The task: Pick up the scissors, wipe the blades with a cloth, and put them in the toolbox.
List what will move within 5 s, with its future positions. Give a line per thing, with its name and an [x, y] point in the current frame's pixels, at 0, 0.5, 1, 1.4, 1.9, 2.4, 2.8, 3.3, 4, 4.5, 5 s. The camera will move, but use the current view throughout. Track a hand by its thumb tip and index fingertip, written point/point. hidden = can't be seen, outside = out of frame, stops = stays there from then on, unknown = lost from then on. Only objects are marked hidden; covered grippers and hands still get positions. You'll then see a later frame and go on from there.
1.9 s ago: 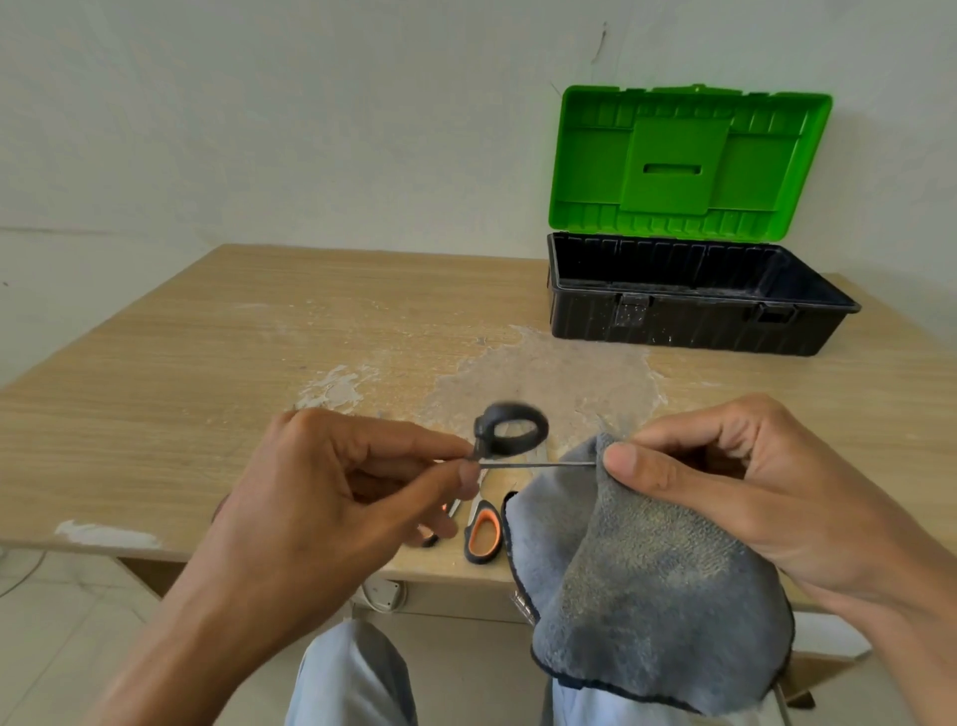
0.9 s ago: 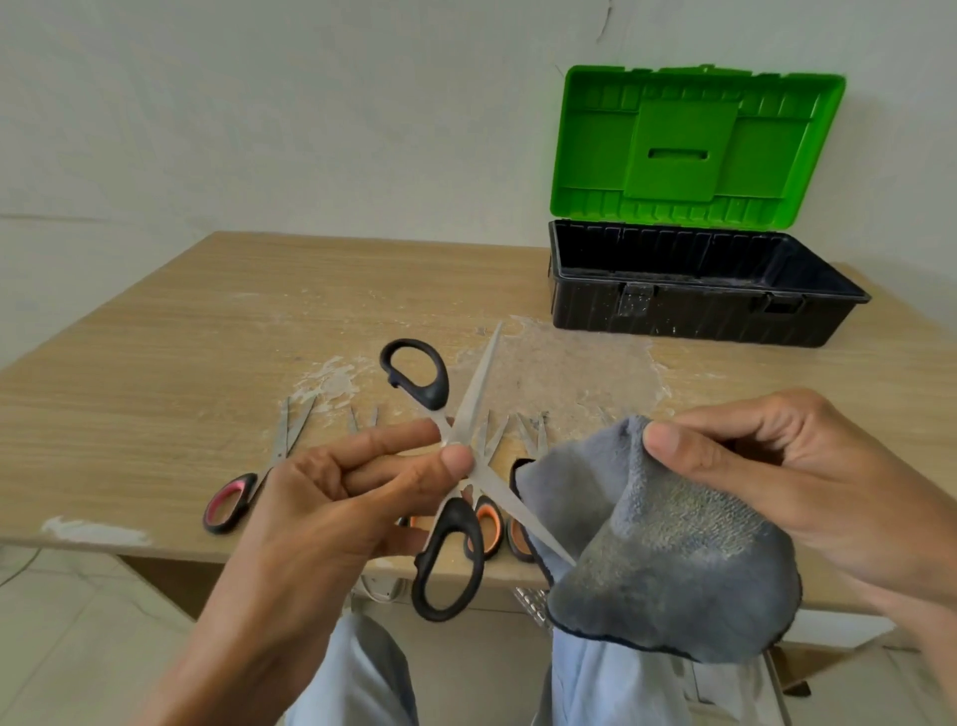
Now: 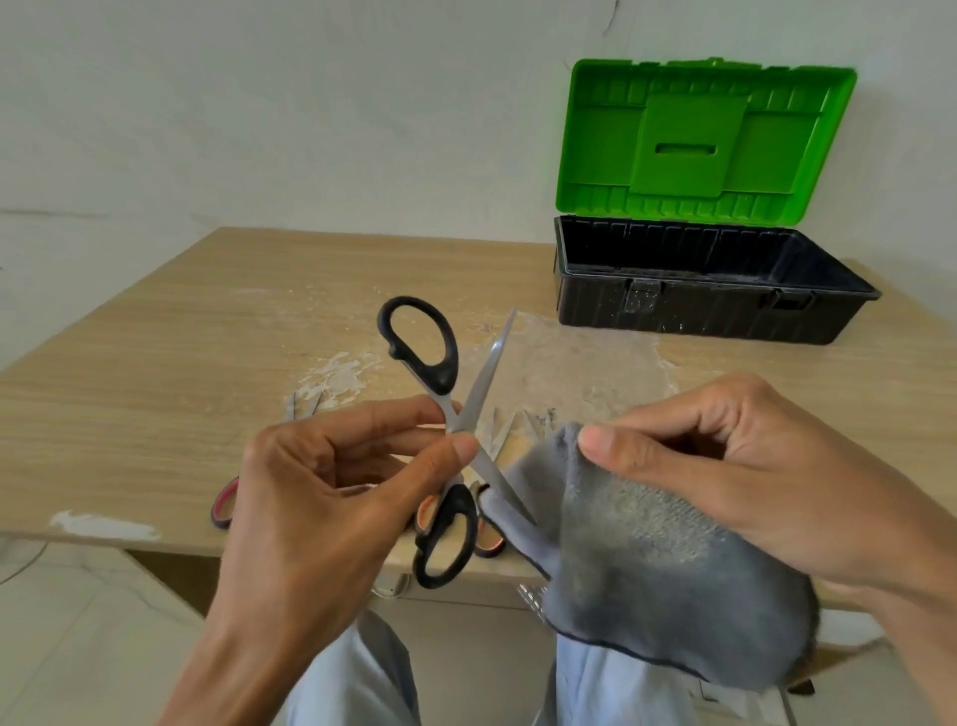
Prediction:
black-handled scissors: [464, 440] [490, 442] [510, 459] [502, 468] [497, 471] [496, 464] [516, 459] [524, 462] [523, 459] [517, 464] [502, 458]
grey cloth: [658, 561] [575, 554] [619, 558] [624, 583] [612, 586] [626, 587] [604, 565] [636, 586] [628, 586] [650, 602] [651, 595]
left hand: [477, 450]/[457, 409] [510, 454]/[491, 420] [533, 475]/[508, 470] [517, 485]/[501, 482] [514, 490]/[495, 485] [513, 483]/[498, 481] [530, 471]/[514, 468] [537, 479]/[521, 473] [534, 472]/[521, 476] [526, 469]/[513, 477] [514, 470]/[503, 473]
right hand: [576, 424]/[556, 467] [558, 450]/[521, 497] [573, 445]/[578, 502] [582, 468]/[567, 505] [574, 466]/[619, 557] [593, 472]/[617, 544] [573, 475]/[593, 542] [587, 484]/[626, 542] [583, 492]/[637, 557] [585, 498]/[655, 567] [600, 503]/[659, 566]

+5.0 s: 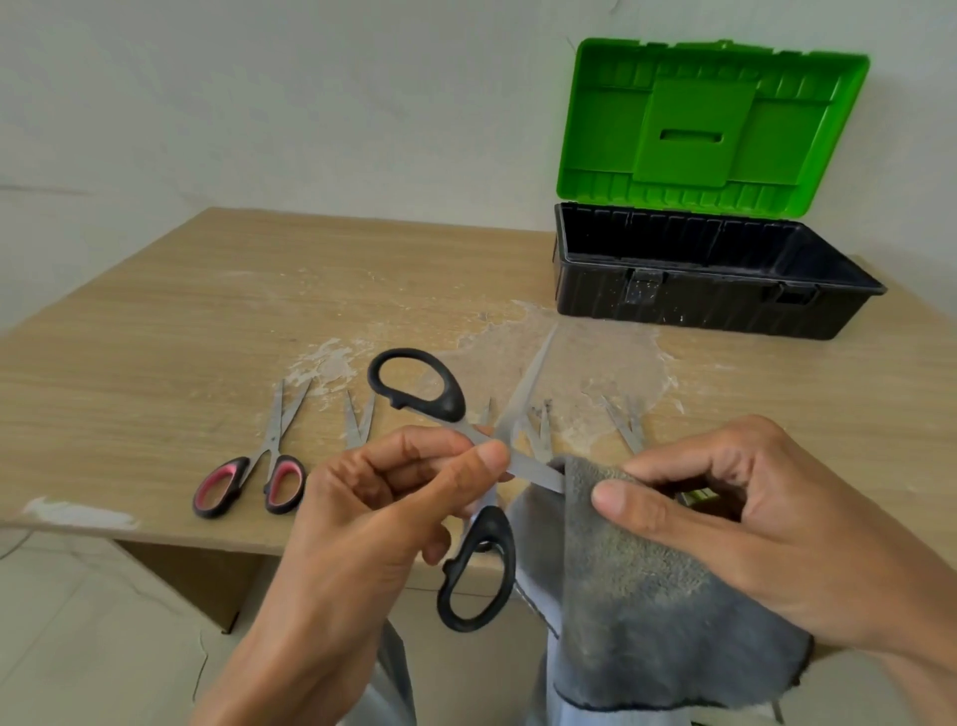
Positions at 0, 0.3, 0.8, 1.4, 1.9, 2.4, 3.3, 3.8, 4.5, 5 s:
black-handled scissors: [498, 452] [509, 444] [502, 448] [434, 424] [484, 510] [500, 508] [532, 487] [525, 487] [523, 498] [527, 515]
grey cloth: [653, 599] [641, 591] [649, 601] [691, 562] [714, 513] [688, 526] [630, 566] [641, 567] [695, 590] [692, 593]
left hand: [511, 464]/[499, 467] [522, 459]/[510, 456] [510, 458]/[500, 454] [445, 444]/[432, 433] [512, 539]/[478, 503] [529, 524]/[523, 500] [554, 509]/[544, 493] [537, 505]/[528, 496] [535, 513]/[531, 505] [542, 532]/[534, 513]
right hand: [601, 501]/[661, 568] [581, 482]/[654, 550] [594, 488]/[642, 557] [689, 475]/[691, 535] [743, 417]/[683, 437] [687, 442]/[638, 460] [588, 474]/[594, 510] [618, 454]/[614, 501] [629, 466]/[623, 508] [609, 504]/[589, 530]

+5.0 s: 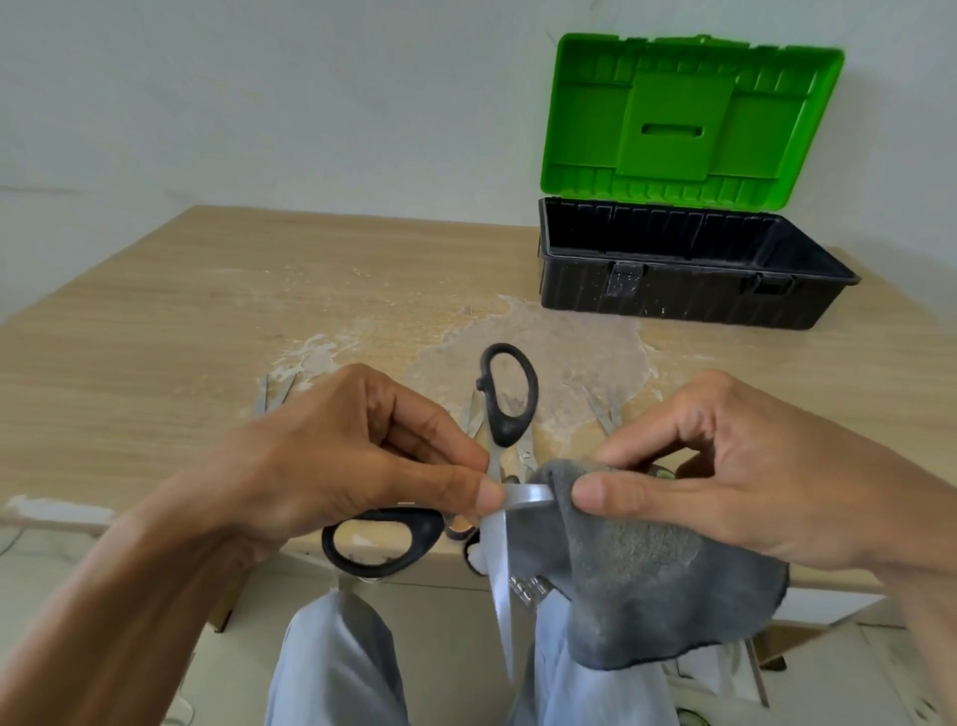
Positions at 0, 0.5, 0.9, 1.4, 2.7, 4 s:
black-handled scissors: [493, 495] [486, 492] [461, 473] [449, 452] [616, 332] [759, 262]
grey cloth: [650, 566] [652, 575] [653, 556] [655, 529] [902, 505] [888, 497]
left hand: [506, 511]/[502, 494] [495, 506]/[490, 496] [461, 489]/[462, 479] [448, 469]/[455, 456] [631, 329]/[616, 331] [710, 252]/[706, 262]
right hand: [572, 483]/[557, 510] [573, 484]/[576, 522] [595, 450]/[616, 499] [617, 423]/[599, 453] [881, 303]/[819, 347] [761, 317]/[749, 325]

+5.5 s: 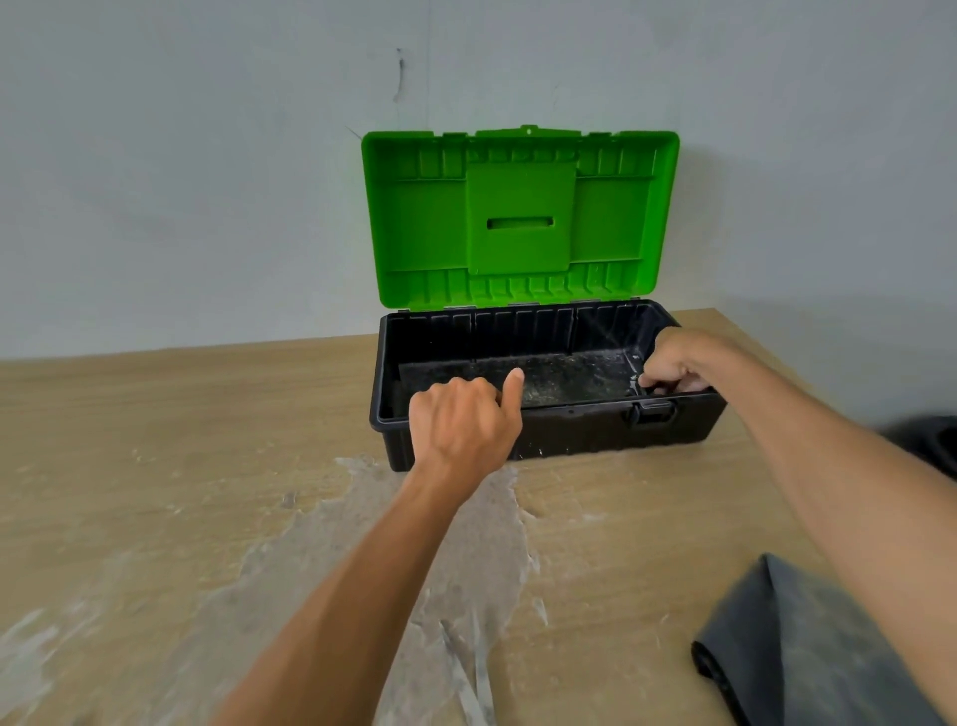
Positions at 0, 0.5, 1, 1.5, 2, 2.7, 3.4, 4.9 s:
grey cloth: [808, 659] [808, 659] [808, 659] [808, 659] [808, 659] [808, 659] [808, 659] [770, 669]
green-and-black-handled scissors: [478, 707] [478, 707] [478, 707] [478, 707] [496, 700] [491, 702] outside [461, 708]
left hand: [516, 367]/[481, 435] [539, 382]/[492, 428] [536, 380]/[494, 422] [485, 434]/[465, 376] outside outside outside outside
right hand: [644, 382]/[651, 388] [633, 389]/[665, 365] [646, 376]/[675, 380] [582, 471]/[588, 443] outside outside outside [823, 708]/outside

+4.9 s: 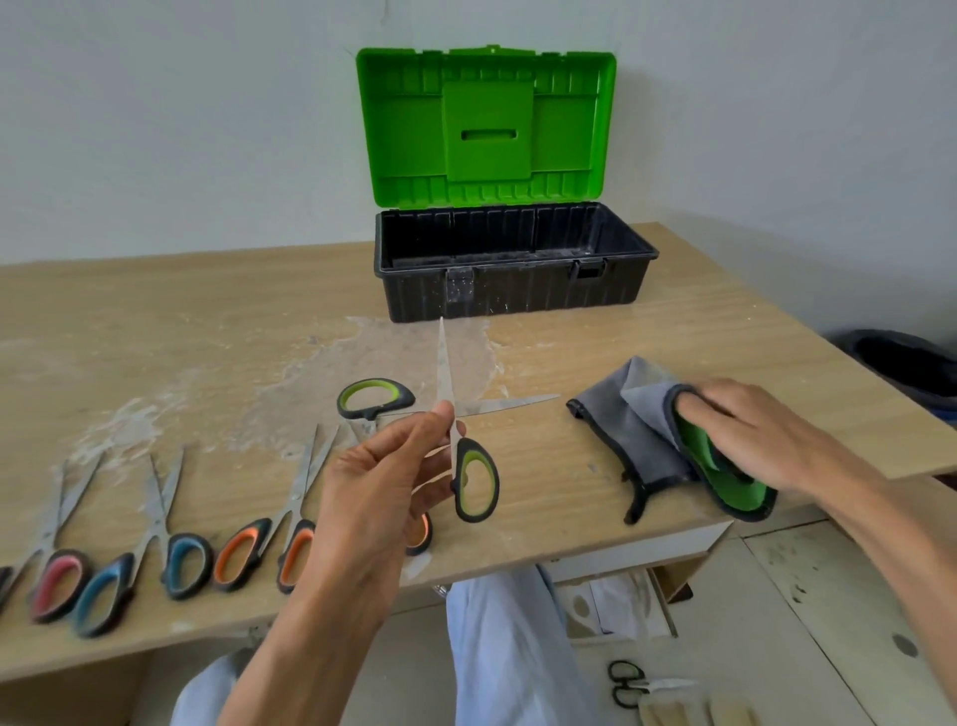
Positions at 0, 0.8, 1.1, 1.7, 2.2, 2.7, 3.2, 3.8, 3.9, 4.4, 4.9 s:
grey cloth: [665, 434] [668, 424] [657, 420] [574, 369] [316, 519] [369, 557] [391, 581] [435, 570] [418, 561] [416, 568] [418, 553]
green-and-black-handled scissors: [447, 413] [455, 410] [452, 413] [365, 432] [275, 426] [287, 453] [324, 484] [323, 479] [337, 472] [339, 477] [347, 483]
left hand: [455, 409]/[474, 423] [460, 402]/[478, 414] [456, 407]/[473, 419] [338, 417]/[347, 451] [195, 439]/[238, 459] [198, 471]/[231, 499] [249, 512]/[270, 522] [253, 510]/[280, 531] [276, 504]/[303, 523] [305, 495]/[297, 537] [319, 523]/[302, 553]
right hand: [672, 397]/[678, 432] [675, 366]/[669, 415] [655, 431]/[671, 385] [579, 256]/[548, 284] [194, 693]/[218, 546] [275, 485]/[274, 502] [290, 498]/[283, 511] [355, 495]/[339, 508] [331, 497]/[318, 509] [327, 479]/[361, 532] [318, 474]/[354, 533]

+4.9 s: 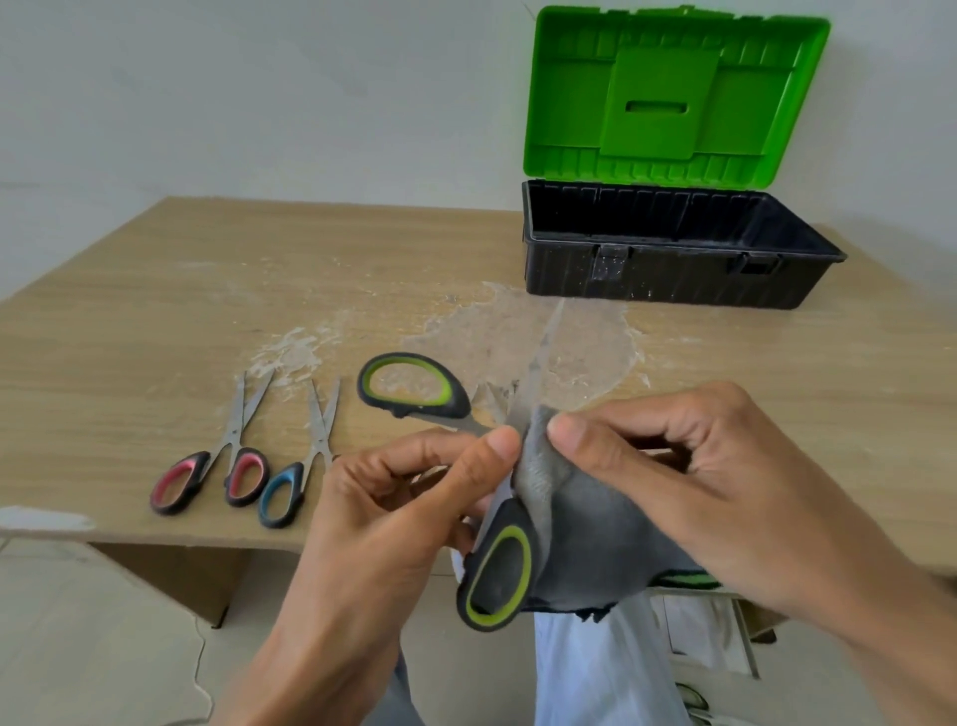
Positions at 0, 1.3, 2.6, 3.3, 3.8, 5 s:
grey cloth: [591, 524] [613, 535] [624, 558] [645, 568] [667, 569] [614, 552]
green-and-black-handled scissors: [510, 440] [517, 444] [504, 441] [483, 441] [451, 425] [505, 444]
left hand: [545, 470]/[516, 496] [543, 456]/[521, 494] [524, 470]/[511, 491] [502, 460]/[492, 492] [468, 446]/[470, 446] [522, 455]/[514, 475]
right hand: [562, 422]/[551, 489] [583, 452]/[533, 463] [612, 458]/[601, 515] [634, 468]/[609, 515] [685, 455]/[640, 489] [604, 477]/[565, 510]

